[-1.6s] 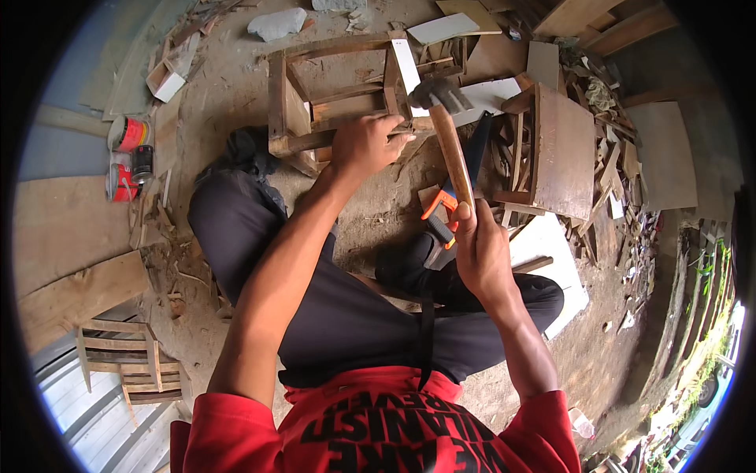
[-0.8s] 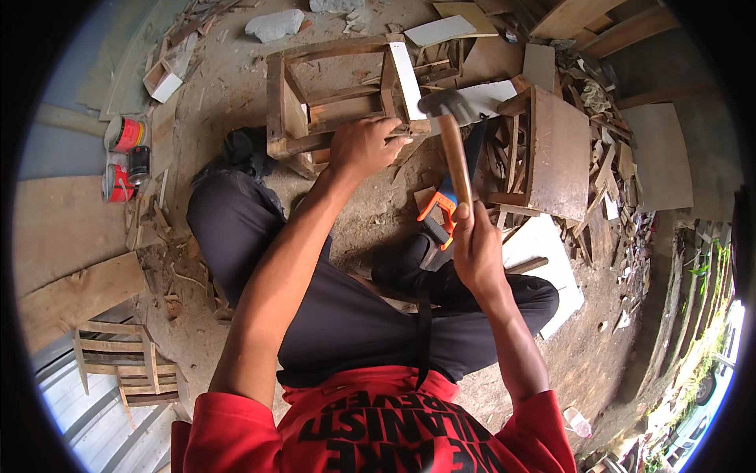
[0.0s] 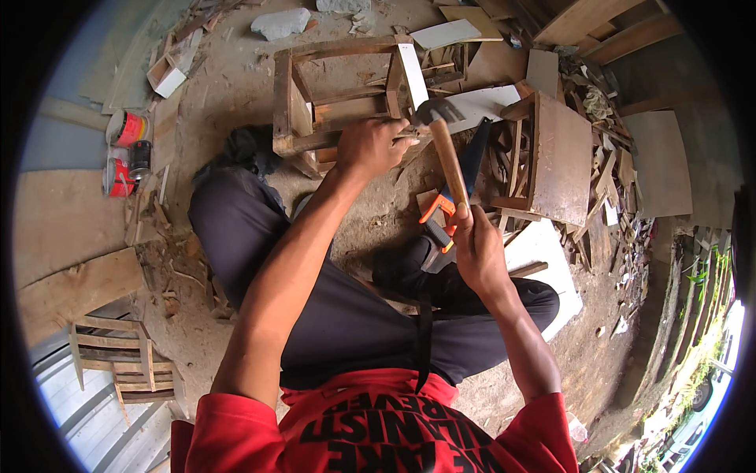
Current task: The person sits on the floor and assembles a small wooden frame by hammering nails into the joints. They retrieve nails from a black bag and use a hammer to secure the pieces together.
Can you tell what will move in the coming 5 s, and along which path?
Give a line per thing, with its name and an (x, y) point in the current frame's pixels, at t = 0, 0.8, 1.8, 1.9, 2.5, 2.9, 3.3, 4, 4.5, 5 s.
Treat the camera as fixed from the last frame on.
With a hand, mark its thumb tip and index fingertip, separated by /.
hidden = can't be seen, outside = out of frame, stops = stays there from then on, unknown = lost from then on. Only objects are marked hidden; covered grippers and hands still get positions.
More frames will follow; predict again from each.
claw hammer with wooden handle: (446, 151) (483, 123) (453, 160) (459, 157) (443, 162) (448, 161) (478, 170) (460, 205) (467, 208) (462, 205)
left hand: (416, 141)/(405, 123) (413, 142)/(401, 122) (415, 145)/(406, 126) (415, 145)/(406, 127) (417, 140)/(406, 126) (412, 138)/(402, 124) (407, 145)/(395, 118) (399, 140)/(387, 121) (376, 144)/(369, 122) (386, 146)/(370, 128)
right hand: (460, 208)/(459, 221) (480, 204)/(472, 214) (463, 217)/(463, 229) (465, 216)/(465, 228) (455, 218)/(459, 225) (451, 213)/(459, 222) (472, 223)/(459, 236) (457, 241)/(451, 250) stops

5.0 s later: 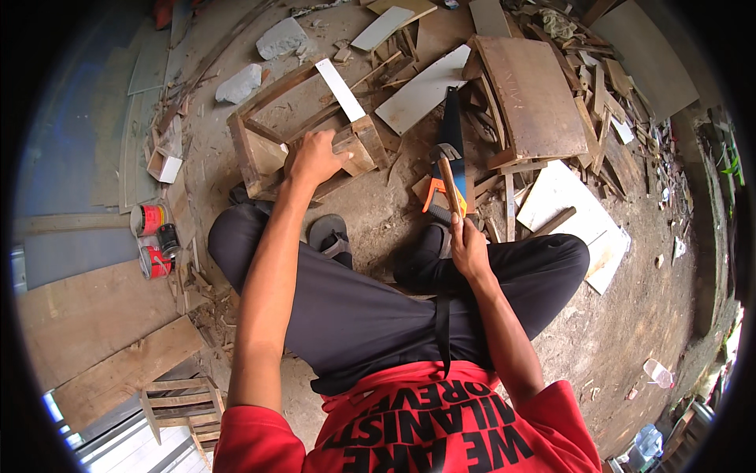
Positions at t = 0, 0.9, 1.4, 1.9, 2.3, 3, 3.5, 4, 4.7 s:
claw hammer with wooden handle: (449, 181) (451, 181) (394, 152) (397, 144) (410, 146) (424, 145) (441, 158) (423, 154) (401, 149)
small wooden frame with white strip: (306, 128) (304, 129) (298, 131) (301, 127) (304, 127) (304, 127) (294, 133) (301, 143) (325, 164)
left hand: (350, 156)/(330, 146) (347, 155)/(333, 140) (350, 154)/(337, 139) (349, 155)/(336, 140) (364, 151)/(332, 142) (367, 151)/(333, 146) (338, 166)/(317, 150) (339, 181)/(323, 165) (325, 173)/(327, 171)
right hand: (455, 216)/(456, 229) (455, 216)/(457, 229) (410, 207)/(425, 215) (415, 189)/(422, 201) (434, 163)/(421, 190) (434, 165)/(428, 192) (429, 182)/(440, 202) (400, 189)/(397, 158) (377, 171)/(368, 157)

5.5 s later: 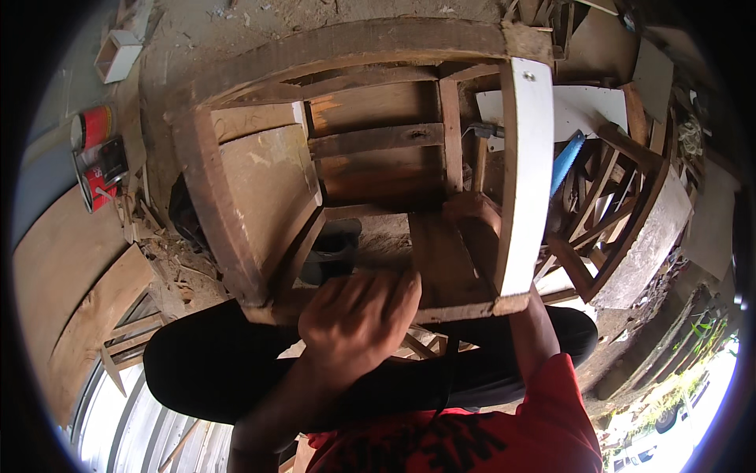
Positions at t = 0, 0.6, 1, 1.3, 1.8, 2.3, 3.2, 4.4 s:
small wooden frame with white strip: (372, 177) (364, 149) (370, 110) (382, 92) (381, 84) (381, 82) (382, 84) (387, 95)
left hand: (402, 287)/(407, 275) (385, 229)/(369, 155) (408, 210)/(385, 168) (424, 186)/(405, 160) (427, 176)/(407, 150) (427, 173)/(404, 147) (416, 162)/(400, 140) (437, 162)/(409, 166)
right hand: (457, 243)/(457, 217) (423, 238)/(467, 154) (433, 193)/(494, 127) (433, 200)/(509, 134) (438, 202)/(508, 133) (445, 192)/(494, 133) (438, 184)/(459, 136) (509, 162)/(486, 115)

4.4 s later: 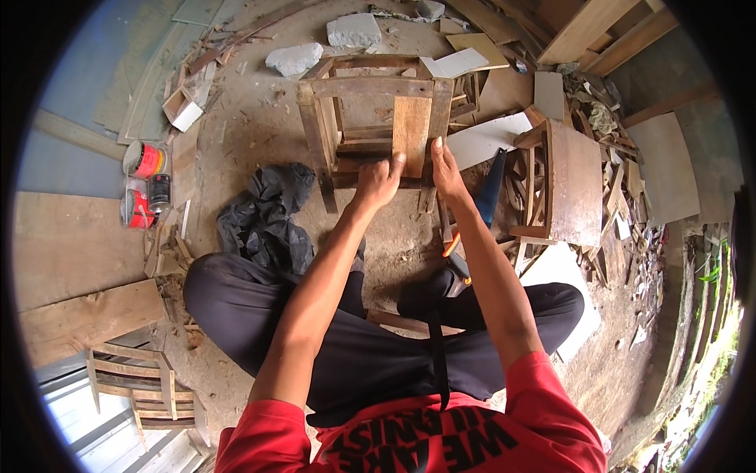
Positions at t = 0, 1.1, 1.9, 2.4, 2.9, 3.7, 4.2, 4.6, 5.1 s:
small wooden frame with white strip: (376, 127) (377, 121) (383, 118) (381, 126) (381, 127) (384, 137) (391, 152) stops
left hand: (404, 154)/(392, 173) (391, 107)/(403, 130) (412, 140)/(409, 148) (414, 174)/(401, 172) (364, 133)/(378, 145) (395, 170)/(396, 171) (400, 212)/(395, 196) (440, 208)/(433, 187) (415, 201)/(408, 189)
right hand: (436, 138)/(425, 133) (431, 141)/(423, 137) (432, 147)/(424, 150) (432, 161)/(426, 154) (442, 144)/(431, 148) (451, 163)/(436, 156) (435, 214)/(450, 198) (426, 230)/(446, 214) (438, 233)/(445, 234)

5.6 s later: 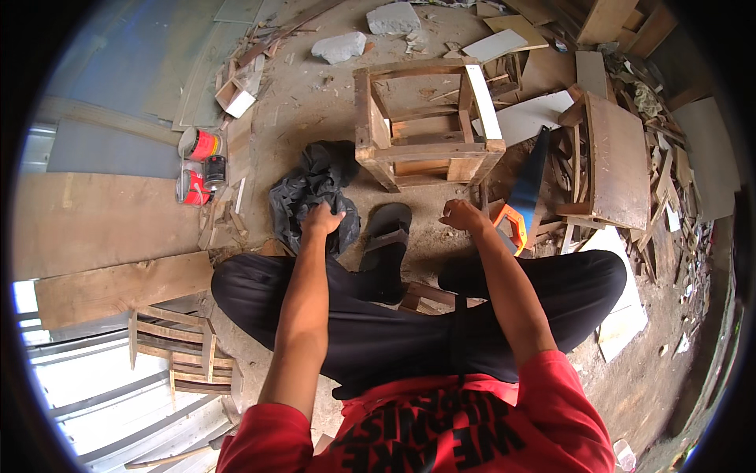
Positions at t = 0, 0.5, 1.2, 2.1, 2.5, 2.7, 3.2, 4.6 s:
black plastic bag of nails: (310, 206) (312, 209) (330, 211) (261, 131) (564, 193) (612, 200) (607, 190) (624, 187)
left hand: (347, 215)/(328, 212) (375, 217)/(366, 202) (335, 226)/(316, 239) (201, 158)/(210, 138) (531, 142)/(545, 138) (584, 144)/(598, 148) (573, 177)/(560, 170) (593, 174)/(594, 156)
right hand: (442, 221)/(447, 215) (435, 229)/(443, 222) (436, 229)/(444, 224) (421, 213)/(430, 209) (558, 199)/(546, 191) (620, 210)/(597, 197) (643, 212)/(642, 212) (601, 190)/(605, 181)

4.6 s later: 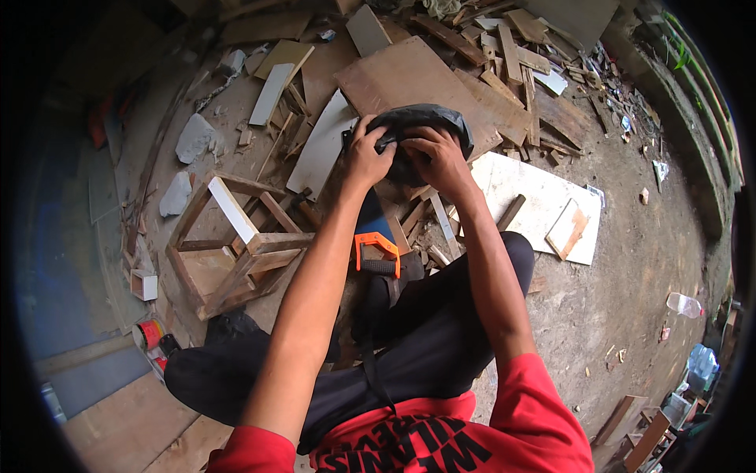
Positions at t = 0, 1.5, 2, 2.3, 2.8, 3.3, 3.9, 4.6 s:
black plastic bag of nails: (413, 140) (415, 140) (419, 138) (419, 140) (418, 137) (419, 138) (410, 136) (386, 156)
small metal nails: hidden hidden hidden hidden hidden hidden (362, 128) (281, 281)
left hand: (397, 144)/(387, 124) (389, 146)/(390, 126) (403, 139)/(404, 122) (403, 144)/(400, 123) (403, 143)/(404, 115) (413, 135)/(411, 126) (346, 126)/(356, 128) (273, 281)/(272, 275)
right hand: (412, 153)/(408, 141) (426, 139)/(432, 134) (437, 124)/(438, 128) (436, 125)/(436, 128) (435, 132)/(436, 120) (433, 133)/(435, 122) (430, 135)/(433, 123) (289, 285)/(283, 271)

